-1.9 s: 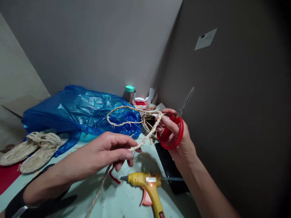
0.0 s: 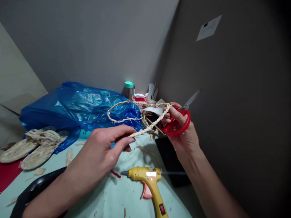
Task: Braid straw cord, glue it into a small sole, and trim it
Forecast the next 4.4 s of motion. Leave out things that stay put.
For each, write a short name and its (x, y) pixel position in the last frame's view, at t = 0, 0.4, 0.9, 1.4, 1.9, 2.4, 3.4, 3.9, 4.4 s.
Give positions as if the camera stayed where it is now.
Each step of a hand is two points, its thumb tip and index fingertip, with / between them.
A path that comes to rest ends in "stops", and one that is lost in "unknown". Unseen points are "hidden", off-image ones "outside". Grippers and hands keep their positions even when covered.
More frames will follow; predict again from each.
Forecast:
red-handled scissors: (183, 111) (171, 115) (156, 126) (147, 136) (147, 137) (153, 134) (173, 116) (184, 116) (182, 118)
braided straw cord: (150, 128) (148, 136) (128, 124) (122, 118) (121, 120) (120, 120) (146, 132) (141, 121) (140, 118)
left hand: (135, 137)/(138, 140) (140, 141)/(150, 128) (128, 124)/(135, 115) (119, 122)/(128, 111) (117, 124)/(127, 111) (118, 122)/(129, 108) (145, 141)/(145, 151) (107, 128)/(111, 130) (60, 200)/(68, 179)
right hand: (171, 108)/(173, 106) (157, 113)/(161, 112) (143, 137)/(149, 125) (140, 147)/(148, 143) (151, 144)/(144, 138) (146, 134)/(142, 131) (152, 116)/(159, 108) (163, 111)/(172, 107) (160, 114)/(173, 109)

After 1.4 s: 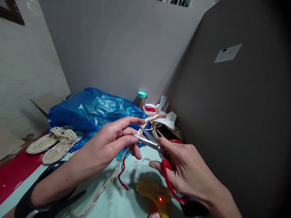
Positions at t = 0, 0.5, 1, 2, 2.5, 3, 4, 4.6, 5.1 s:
red-handled scissors: (161, 151) (160, 151) (168, 149) (191, 134) (202, 135) (198, 137) (207, 135) (202, 133) (202, 137)
braided straw cord: (141, 130) (140, 131) (140, 133) (162, 146) (156, 135) (154, 130) (164, 125) (160, 127) (163, 131)
left hand: (140, 134)/(147, 123) (138, 136)/(146, 123) (140, 134)/(148, 122) (161, 156)/(160, 167) (124, 137)/(126, 138) (72, 201)/(79, 181) (93, 172)/(95, 158) outside outside
right hand: (153, 161)/(161, 158) (164, 160)/(156, 152) (161, 148)/(157, 145) (170, 132)/(175, 124) (179, 128)/(189, 124) (176, 130)/(188, 126) (200, 120)/(199, 116) (196, 119)/(192, 114) (186, 126)/(195, 125)

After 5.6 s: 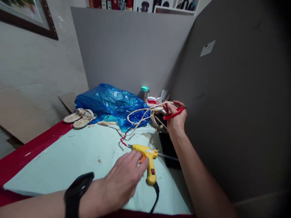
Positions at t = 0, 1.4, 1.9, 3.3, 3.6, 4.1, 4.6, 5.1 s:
red-handled scissors: (180, 110) (155, 95) (153, 91) (141, 121) (140, 122) (142, 122) (143, 124) (160, 113)
braided straw cord: (155, 107) (135, 102) (132, 100) (132, 105) (131, 104) (131, 106) (132, 107) (133, 109)
yellow glue gun: (148, 154) (150, 136) stops
left hand: (139, 174)/(145, 171) (129, 108)/(129, 117) (125, 106)/(127, 112) (127, 112)/(126, 112) (124, 114)/(124, 110) (127, 114)/(125, 113) (129, 117)/(126, 116) (129, 117)/(128, 117)
right hand: (169, 102)/(174, 101) (139, 96)/(145, 93) (137, 95)/(143, 90) (138, 122)/(139, 115) (137, 123)/(139, 114) (143, 122)/(143, 113) (148, 120)/(143, 116) (149, 113)/(147, 112)

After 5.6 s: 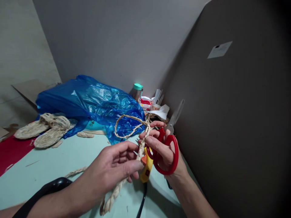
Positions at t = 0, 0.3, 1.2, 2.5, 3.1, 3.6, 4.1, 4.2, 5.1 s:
red-handled scissors: (169, 131) (169, 135) (146, 145) (175, 131) (169, 138) (152, 142) (140, 149) (135, 154) (130, 169)
braided straw cord: (142, 145) (141, 146) (132, 131) (151, 133) (142, 135) (133, 148) (122, 152) (115, 156) (109, 159)
left hand: (143, 160)/(144, 160) (138, 155)/(140, 160) (129, 144)/(131, 139) (123, 131)/(120, 125) outside (139, 109)/(140, 103) (120, 157)/(123, 152) (119, 164)/(120, 163) (110, 171)/(115, 158)
right hand: (148, 137)/(153, 127) (146, 141)/(150, 129) (145, 146)/(144, 136) (153, 134)/(158, 132) (151, 146)/(153, 142) (137, 151)/(139, 143) (122, 154)/(129, 150) (115, 158)/(122, 156) (136, 165)/(129, 153)

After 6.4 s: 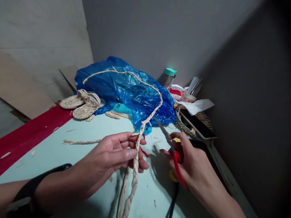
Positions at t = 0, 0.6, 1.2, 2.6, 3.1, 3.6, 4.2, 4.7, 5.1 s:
red-handled scissors: (174, 149) (170, 152) (164, 156) (175, 151) (165, 158) (165, 160) (172, 156) (170, 152) (165, 158)
braided straw cord: (138, 142) (134, 139) (141, 147) (140, 140) (143, 138) (145, 141) (143, 142) (140, 141) (142, 139)
left hand: (142, 148)/(148, 141) (138, 140)/(137, 144) (144, 147)/(152, 164) (140, 144)/(141, 145) (141, 152)/(140, 143) (141, 155)/(140, 153) (144, 151)/(141, 148) (139, 148)/(138, 152) (141, 153)/(142, 143)
right hand: (166, 151)/(168, 142) (164, 156)/(164, 151) (165, 161)/(163, 150) (168, 153)/(168, 144) (175, 159)/(167, 141) (176, 157)/(168, 143) (176, 154)/(167, 142) (173, 154)/(166, 147) (168, 160)/(163, 143)

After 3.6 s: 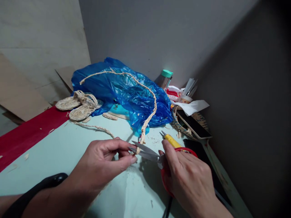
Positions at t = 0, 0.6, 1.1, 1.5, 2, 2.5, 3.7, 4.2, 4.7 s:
red-handled scissors: (161, 160) (168, 156) (166, 151) (162, 157) (162, 160) (162, 158) (176, 155) (177, 158) (168, 154)
braided straw cord: (141, 141) (139, 143) (136, 141) (138, 140) (144, 143) (143, 144) (144, 148) (142, 147) (137, 139)
left hand: (138, 156)/(136, 153) (140, 151)/(138, 148) (135, 149)/(134, 152) (137, 154)/(138, 144) (144, 168)/(145, 162) (141, 162)/(144, 162) (139, 147)/(138, 165) (137, 148)/(138, 165) (140, 150)/(140, 146)
right hand: (171, 157)/(164, 143) (172, 154)/(163, 142) (169, 154)/(162, 147) (164, 160)/(159, 143) (170, 155)/(162, 142) (173, 157)/(163, 153) (160, 154)/(159, 147) (158, 156)/(157, 150) (163, 159)/(158, 149)

